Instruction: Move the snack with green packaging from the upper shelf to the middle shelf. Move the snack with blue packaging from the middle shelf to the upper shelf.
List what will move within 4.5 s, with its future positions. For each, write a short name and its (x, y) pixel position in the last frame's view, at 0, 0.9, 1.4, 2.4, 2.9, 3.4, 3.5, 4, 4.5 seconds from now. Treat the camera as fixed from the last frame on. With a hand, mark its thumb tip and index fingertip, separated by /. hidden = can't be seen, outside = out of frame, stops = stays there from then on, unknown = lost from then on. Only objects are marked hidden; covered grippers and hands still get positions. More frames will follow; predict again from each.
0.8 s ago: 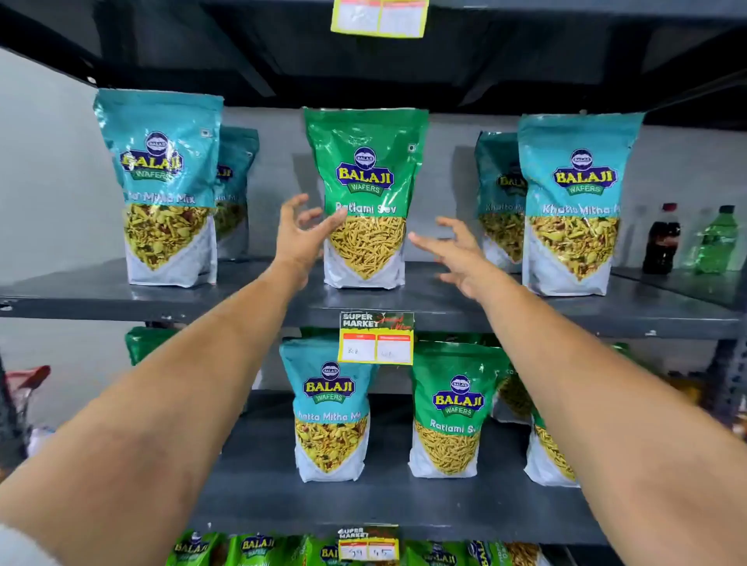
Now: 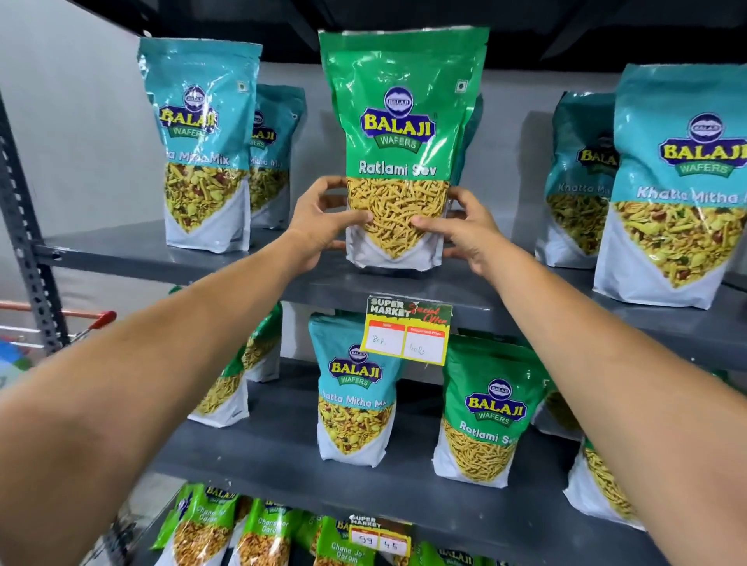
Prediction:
green Balaji Ratlami Sev pouch: (398, 152) (239, 235) (236, 373) (233, 380) stops
blue Balaji Khatta Mitha Mix pouch: (355, 391) (355, 391) (355, 391) (355, 391) (353, 389) (312, 399) (304, 367) (390, 134) (423, 174)
left hand: (373, 219)/(353, 188) (197, 297)/(180, 249) (209, 434)/(201, 393) (266, 465)/(248, 468) (340, 449)/(331, 407) (292, 474)/(293, 407) (278, 445)/(284, 371) (370, 190)/(348, 180) (403, 218)/(386, 200)
right hand: (411, 221)/(433, 193) (268, 309)/(300, 263) (251, 438)/(288, 398) (321, 456)/(332, 454) (357, 450)/(383, 416) (333, 485)/(358, 431) (332, 458)/(355, 406) (416, 206)/(443, 189) (439, 227)/(459, 216)

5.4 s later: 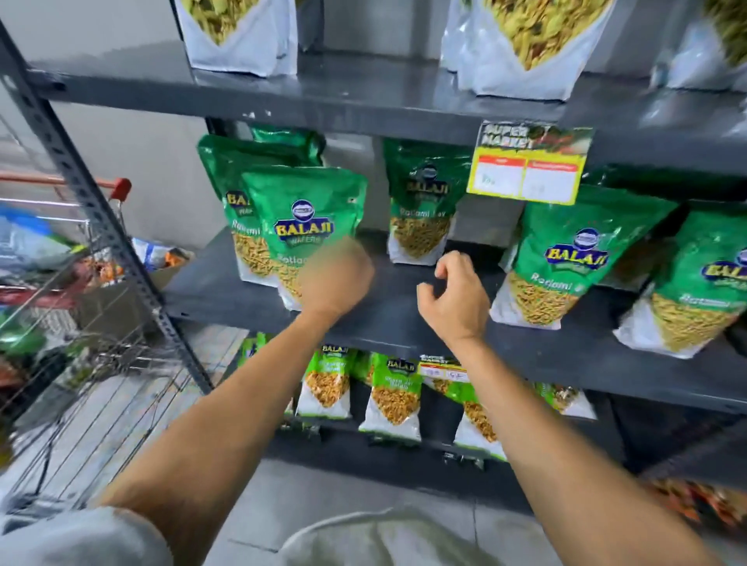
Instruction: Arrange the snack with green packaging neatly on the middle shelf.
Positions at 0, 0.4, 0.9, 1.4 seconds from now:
green Balaji Ratlami Sev pouch: (307, 233) (307, 239) (326, 232) (415, 240)
left hand: (368, 263)/(362, 261) (306, 291)/(267, 264) (319, 286)/(293, 255) (405, 297)/(382, 267)
right hand: (428, 284)/(438, 276) (334, 300)/(365, 264) (329, 288)/(356, 260) (416, 297)/(434, 277)

